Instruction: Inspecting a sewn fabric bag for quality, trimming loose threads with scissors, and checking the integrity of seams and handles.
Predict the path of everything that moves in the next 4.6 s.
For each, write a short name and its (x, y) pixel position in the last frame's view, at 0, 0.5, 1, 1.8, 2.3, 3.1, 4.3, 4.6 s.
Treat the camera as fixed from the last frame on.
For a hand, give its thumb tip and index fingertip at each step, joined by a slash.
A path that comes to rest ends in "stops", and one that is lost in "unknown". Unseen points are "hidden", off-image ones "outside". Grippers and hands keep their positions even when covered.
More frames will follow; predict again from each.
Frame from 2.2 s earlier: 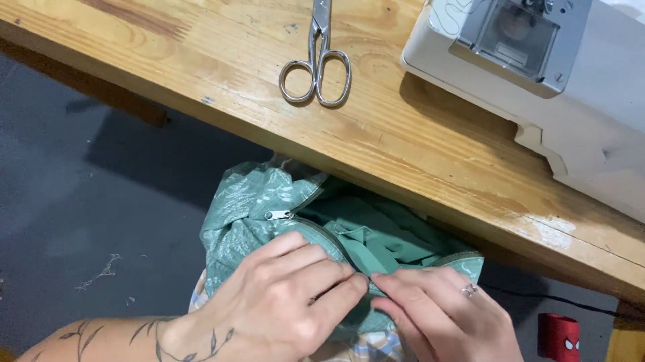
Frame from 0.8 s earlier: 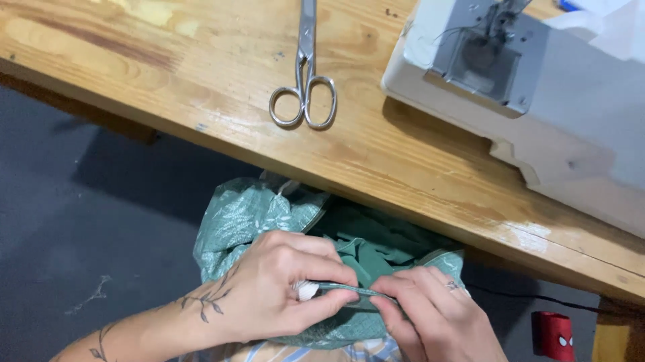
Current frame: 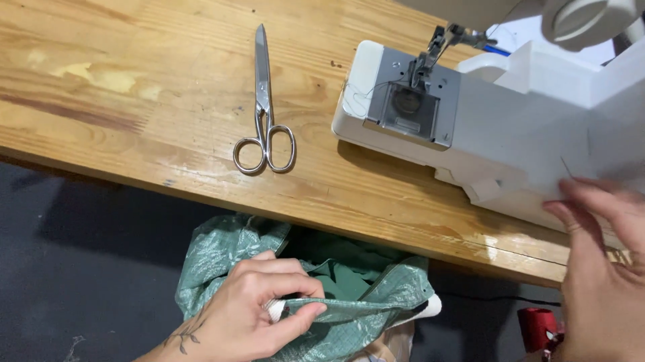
green leaf-print zippered bag with white handles: (310, 287) (297, 286) (295, 283) (302, 280) (299, 284) (290, 306) outside outside
left hand: (324, 305)/(318, 306) (324, 302)/(321, 299) (319, 302)/(315, 301) (326, 298)/(311, 295) (313, 317)/(326, 329) (266, 279)/(289, 284) outside/(179, 337) outside
right hand: (560, 200)/(563, 187) (372, 333)/(354, 321) (343, 303)/(340, 301) (338, 305)/(340, 304) (343, 336)/(346, 341) (299, 350)/(318, 279) (446, 323)/(431, 308) outside

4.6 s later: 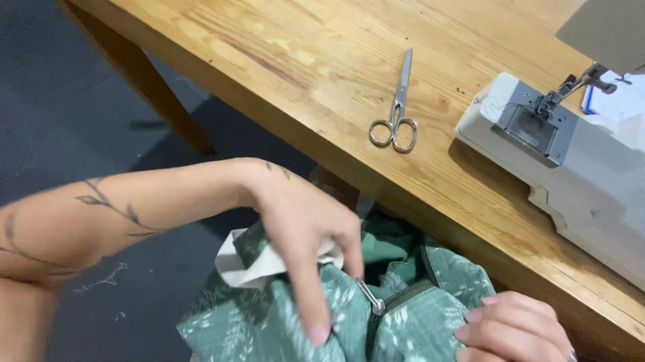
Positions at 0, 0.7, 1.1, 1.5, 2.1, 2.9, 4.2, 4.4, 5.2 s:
green leaf-print zippered bag with white handles: (348, 302) (361, 284) (361, 273) (384, 253) (347, 279) (333, 262) (335, 295) (355, 277) (358, 280)
left hand: (329, 327)/(344, 275) (395, 276)/(408, 282) (383, 299)/(384, 299) (396, 280)/(405, 262) (344, 246)/(339, 231) (423, 232)/(370, 232) (348, 287)/(310, 237) (356, 251)/(290, 201) (411, 276)/(404, 220)
right hand: (469, 358)/(453, 350) (510, 316)/(490, 299) (488, 316)/(465, 305) (467, 271)/(458, 266) (406, 272)/(458, 295) (369, 269)/(401, 242) (418, 256)/(417, 226) (477, 282)/(529, 284) (435, 266)/(438, 249)

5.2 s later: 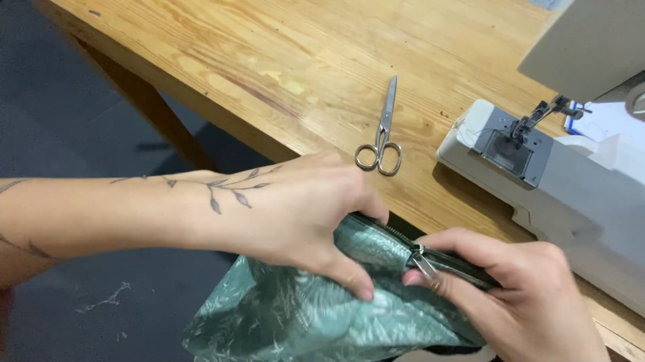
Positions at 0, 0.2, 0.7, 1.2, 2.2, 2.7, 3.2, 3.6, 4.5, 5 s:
green leaf-print zippered bag with white handles: (338, 300) (334, 294) (347, 283) (348, 288) (325, 297) (416, 308) (354, 359) (360, 326) (353, 319) (359, 336)
left hand: (381, 295)/(380, 240) (370, 270)/(361, 248) (399, 234)/(425, 205) (422, 256)/(423, 255) (399, 264)/(341, 238) (427, 289)/(356, 224) outside/(419, 308) (340, 318)/(358, 294) (261, 302)/(259, 235) (409, 340)/(401, 326)
right hand: (414, 284)/(417, 267) (419, 267)/(429, 261) (448, 248)/(451, 217) (435, 274)/(451, 238) (431, 321)/(421, 263) outside/(608, 329) outside/(453, 335) outside outside (419, 351)/(425, 346)

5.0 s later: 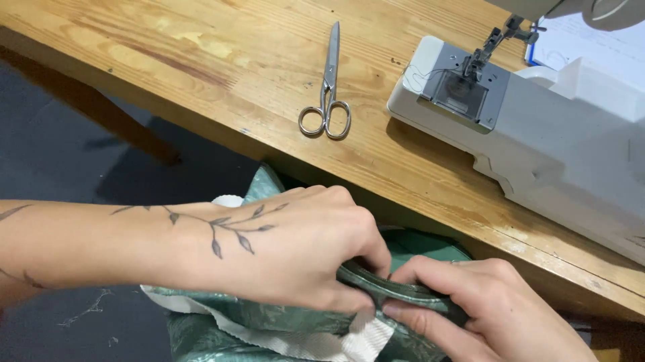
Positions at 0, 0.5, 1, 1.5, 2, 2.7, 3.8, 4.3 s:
green leaf-print zippered bag with white handles: (317, 312) (318, 310) (308, 297) (311, 283) (304, 282) (313, 272) (315, 242) (316, 239)
left hand: (366, 309)/(359, 295) (361, 291)/(358, 289) (356, 272)/(365, 270) (356, 295)/(372, 270) (342, 296)/(355, 256) (262, 236)/(279, 237) (357, 265)/(357, 264) (350, 262)/(350, 271)
right hand: (384, 315)/(391, 308) (382, 316)/(397, 303) (394, 285)/(385, 270) (380, 321)/(406, 264) (386, 326)/(375, 318) (434, 315)/(394, 302) (381, 278)/(376, 267) (383, 293)/(384, 277)

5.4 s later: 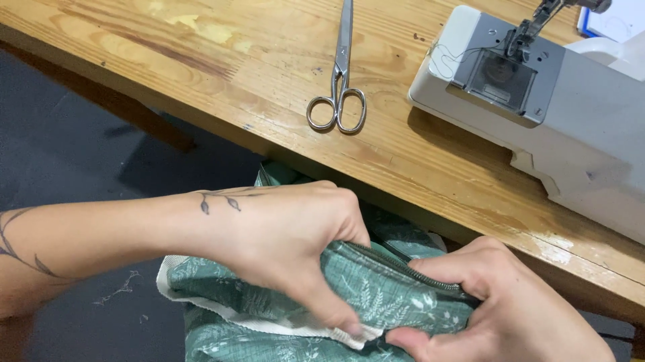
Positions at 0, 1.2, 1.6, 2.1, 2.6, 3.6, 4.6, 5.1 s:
green leaf-print zippered bag with white handles: (322, 292) (318, 306) (314, 294) (302, 275) (298, 282) (306, 289) (310, 274) (310, 264)
left hand: (359, 334)/(329, 302) (363, 294)/(377, 270) (363, 276)/(376, 244) (363, 290)/(354, 246) (350, 291)/(367, 220) (342, 303)/(384, 235) (375, 292)/(370, 278) (369, 279)/(370, 267)
right hand: (379, 334)/(416, 325) (377, 308)/(394, 301) (388, 284)/(414, 277) (377, 275)/(376, 265) (437, 282)/(394, 250) (419, 297)/(391, 275) (389, 287)/(388, 281) (398, 271)/(385, 276)

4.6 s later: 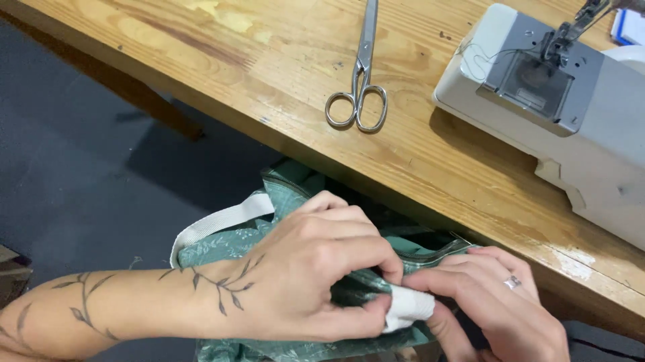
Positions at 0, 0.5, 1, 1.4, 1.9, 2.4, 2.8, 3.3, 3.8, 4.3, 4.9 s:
green leaf-print zippered bag with white handles: (328, 277) (328, 266) (335, 265) (332, 267) (333, 265) (325, 253) (324, 249) (311, 249) stops
left hand: (398, 300)/(391, 285) (393, 287)/(392, 273) (352, 254)/(349, 244) (343, 253)/(358, 243) (343, 239)/(333, 247) (381, 266)/(381, 267) (384, 269)/(380, 273) (365, 313)/(366, 310) (326, 307)/(343, 316) (336, 311)/(349, 316) (340, 318)/(358, 310)
right hand: (410, 295)/(407, 287) (420, 279)/(404, 283) (442, 295)/(425, 289) (440, 290)/(416, 284) (426, 279)/(399, 287) (399, 297)/(394, 290) (425, 280)/(397, 283) (424, 315)/(415, 287) (420, 273)/(416, 304) (352, 308)/(365, 322) (390, 281)/(386, 298)

